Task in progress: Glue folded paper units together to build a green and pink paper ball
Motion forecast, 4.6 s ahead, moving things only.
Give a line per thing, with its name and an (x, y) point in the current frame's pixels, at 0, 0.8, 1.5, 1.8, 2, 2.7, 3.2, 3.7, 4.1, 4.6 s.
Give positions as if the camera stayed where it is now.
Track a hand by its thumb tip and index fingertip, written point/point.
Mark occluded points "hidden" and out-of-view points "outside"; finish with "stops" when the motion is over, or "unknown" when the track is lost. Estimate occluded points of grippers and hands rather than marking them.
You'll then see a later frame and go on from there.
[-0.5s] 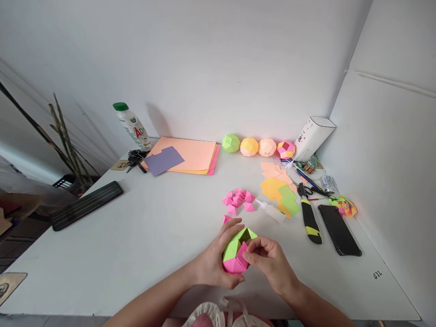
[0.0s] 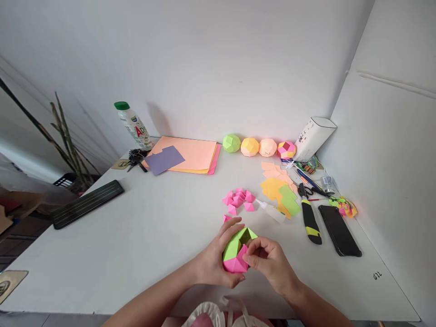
left hand: (236, 277)/(245, 226) (238, 276)/(245, 225) (241, 279)/(246, 227) (240, 278)/(247, 226) (241, 281)/(246, 225) (240, 286)/(244, 226) (242, 286)/(246, 227) (243, 288)/(246, 227) (243, 286)/(246, 228) (237, 270)/(247, 226)
right hand: (243, 255)/(249, 256) (248, 246)/(244, 244) (247, 253)/(242, 247) (246, 254)/(241, 246) (245, 254)/(243, 247) (244, 254)/(245, 251) (243, 253)/(243, 249) (245, 251)/(245, 249) (245, 250)/(247, 250) (247, 248)/(243, 247)

